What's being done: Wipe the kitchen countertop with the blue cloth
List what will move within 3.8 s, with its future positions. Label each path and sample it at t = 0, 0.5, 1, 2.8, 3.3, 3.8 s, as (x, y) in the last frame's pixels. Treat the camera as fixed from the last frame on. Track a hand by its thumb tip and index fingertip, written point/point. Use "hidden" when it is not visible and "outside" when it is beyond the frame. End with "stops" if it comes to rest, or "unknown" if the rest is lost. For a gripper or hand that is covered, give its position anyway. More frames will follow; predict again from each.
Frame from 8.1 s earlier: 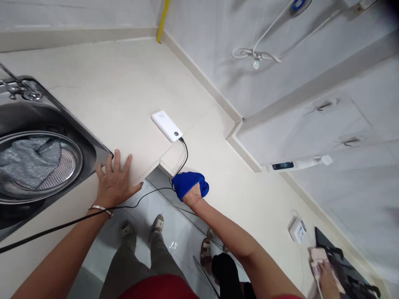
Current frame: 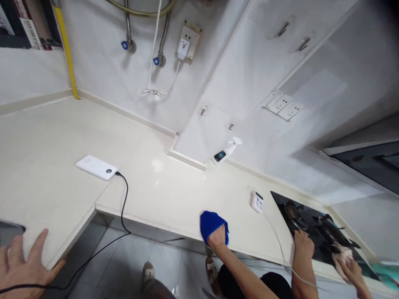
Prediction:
blue cloth: hidden hidden hidden (128, 219) (129, 182) (129, 156)

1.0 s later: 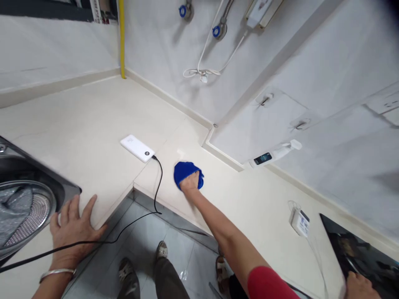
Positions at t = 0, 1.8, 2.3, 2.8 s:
blue cloth: hidden (159, 202) (161, 166) (164, 140)
left hand: (103, 218)/(93, 198) (98, 225)/(92, 201) (90, 202)/(73, 194) (94, 189)/(72, 185)

